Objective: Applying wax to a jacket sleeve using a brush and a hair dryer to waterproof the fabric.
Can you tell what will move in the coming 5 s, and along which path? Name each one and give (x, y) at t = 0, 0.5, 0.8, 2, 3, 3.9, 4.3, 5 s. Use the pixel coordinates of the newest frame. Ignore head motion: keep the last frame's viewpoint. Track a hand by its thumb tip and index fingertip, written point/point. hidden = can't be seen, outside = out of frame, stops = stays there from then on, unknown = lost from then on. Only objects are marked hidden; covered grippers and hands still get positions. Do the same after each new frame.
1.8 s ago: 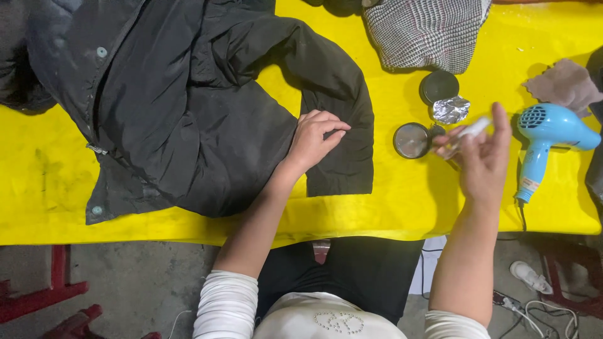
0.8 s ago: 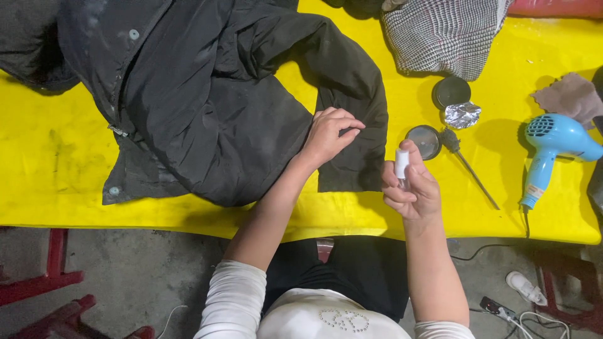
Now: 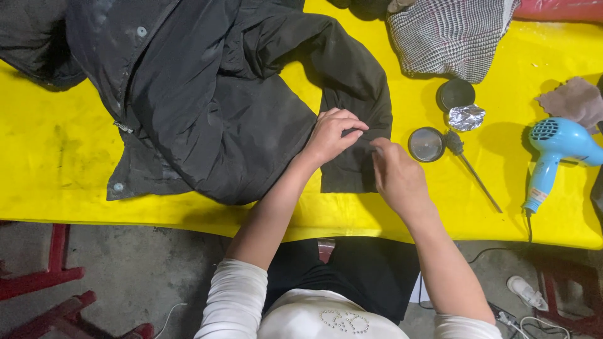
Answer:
long-handled wax brush: (473, 172) (473, 172) (473, 172) (473, 172) (474, 130) (432, 147) (388, 162) (401, 169)
right hand: (376, 156)/(372, 142) (374, 152)/(370, 134) (383, 148)/(379, 126) (496, 120)/(551, 105) (466, 151)/(476, 135) (448, 177)/(445, 156) (411, 181)/(403, 170) (425, 188)/(417, 177)

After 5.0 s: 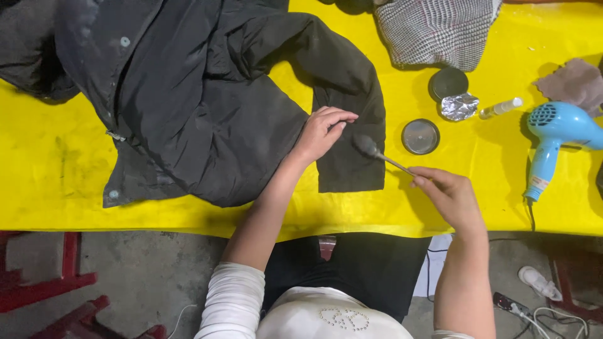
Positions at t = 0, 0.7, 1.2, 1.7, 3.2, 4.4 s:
long-handled wax brush: (393, 163) (461, 167) stops
blue hair dryer: (559, 134) (569, 131) (597, 153) (446, 153) outside (564, 138)
left hand: (342, 123)/(355, 117) (346, 125)/(354, 116) (323, 134)/(328, 124) (321, 138)/(327, 129) (329, 137)/(336, 130) (330, 139)/(336, 132)
right hand: (417, 181)/(409, 170) (535, 163)/(562, 160) (581, 179)/(594, 174) (463, 192)/(447, 181) (588, 196)/(597, 191) (540, 156)/(556, 173)

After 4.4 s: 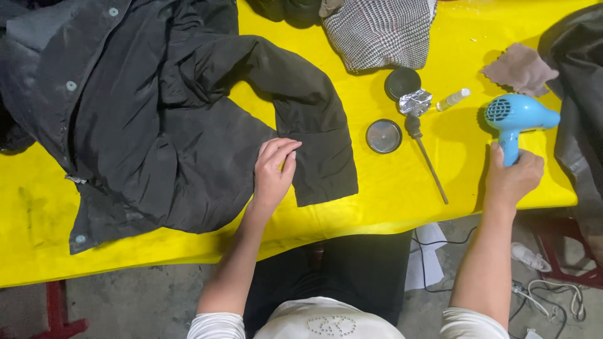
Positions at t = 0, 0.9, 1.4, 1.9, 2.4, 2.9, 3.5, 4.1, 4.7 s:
long-handled wax brush: (428, 161) (434, 143) (416, 111) (387, 134) (364, 188) (344, 168) (335, 197) (332, 188) (360, 162)
left hand: (295, 152)/(300, 144) (292, 157)/(298, 147) (293, 158)/(300, 150) (296, 154)/(298, 144) (306, 159)/(306, 143) (290, 158)/(295, 143) (302, 140)/(306, 137) (297, 139)/(308, 135) (312, 160)/(310, 137)
right hand: (497, 140)/(514, 154) (439, 151)/(441, 151) (422, 123)/(420, 112) (396, 150)/(391, 138) (374, 194)/(365, 187) (356, 179)/(349, 170) (350, 201)/(341, 195) (342, 194)/(332, 189) (369, 175)/(363, 167)

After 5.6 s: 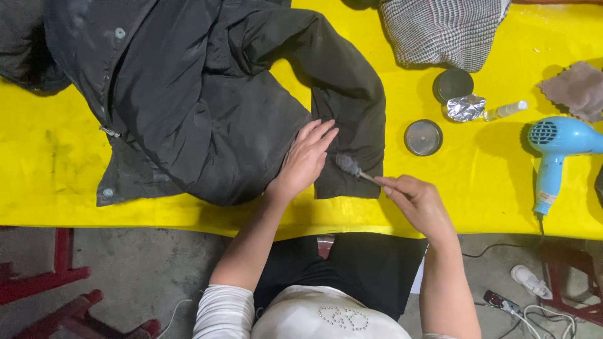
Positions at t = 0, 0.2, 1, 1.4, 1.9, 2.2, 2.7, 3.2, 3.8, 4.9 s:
long-handled wax brush: (373, 180) (398, 140) (382, 150) (393, 175) (394, 162) (404, 172) (381, 187) (366, 172) (359, 143) (364, 160)
left hand: (324, 153)/(338, 130) (323, 153)/(338, 130) (322, 152)/(336, 131) (323, 153)/(337, 130) (322, 154)/(336, 130) (323, 153)/(336, 131) (323, 154)/(335, 131) (325, 154)/(328, 129) (325, 154)/(320, 119) (318, 158)/(324, 122)
right hand: (382, 192)/(374, 182) (398, 157)/(393, 144) (385, 161)/(381, 150) (394, 186)/(388, 176) (398, 177)/(395, 165) (412, 185)/(407, 172) (390, 199)/(382, 190) (380, 183)/(369, 172) (370, 157)/(360, 143) (378, 172)/(368, 158)

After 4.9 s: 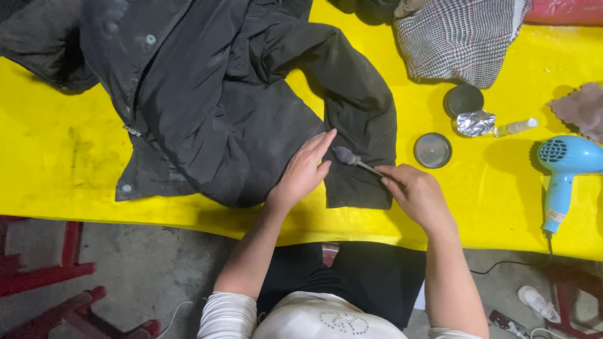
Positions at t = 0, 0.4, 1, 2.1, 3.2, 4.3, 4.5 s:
long-handled wax brush: (372, 169) (376, 183) (421, 169) (392, 200) (415, 197) (446, 172) (446, 172)
left hand: (327, 166)/(334, 131) (323, 162)/(337, 138) (327, 155)/(339, 135) (337, 153)/(346, 135) stops
right hand: (385, 182)/(376, 167) (390, 196)/(381, 184) (427, 183)/(425, 165) (404, 214)/(395, 202) (423, 208)/(418, 195) (510, 122)/(532, 117) (517, 125)/(541, 111)

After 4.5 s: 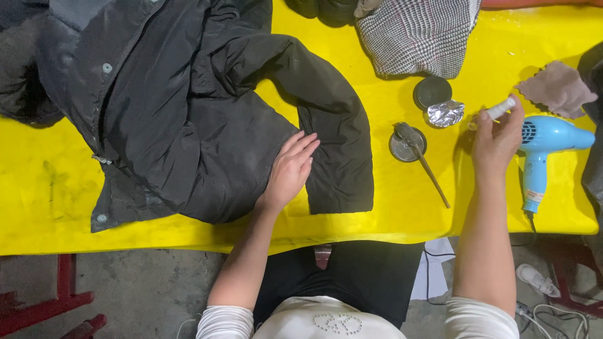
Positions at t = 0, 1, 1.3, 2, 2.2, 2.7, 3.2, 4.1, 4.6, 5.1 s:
small white spray bottle: (495, 111) hidden hidden (514, 112) (492, 109) stops
blue hair dryer: (543, 142) (543, 142) (543, 142) (543, 142) (543, 142) (543, 141) (575, 168) (401, 176) (406, 192) (402, 184)
right hand: (486, 112)/(506, 96) (350, 188)/(330, 171) (346, 178)/(332, 154) (506, 110)/(524, 104) (478, 109)/(495, 104) (523, 167)/(562, 166) (564, 196)/(558, 199) (405, 212)/(412, 193) (419, 230)/(420, 202) (408, 215)/(411, 203)

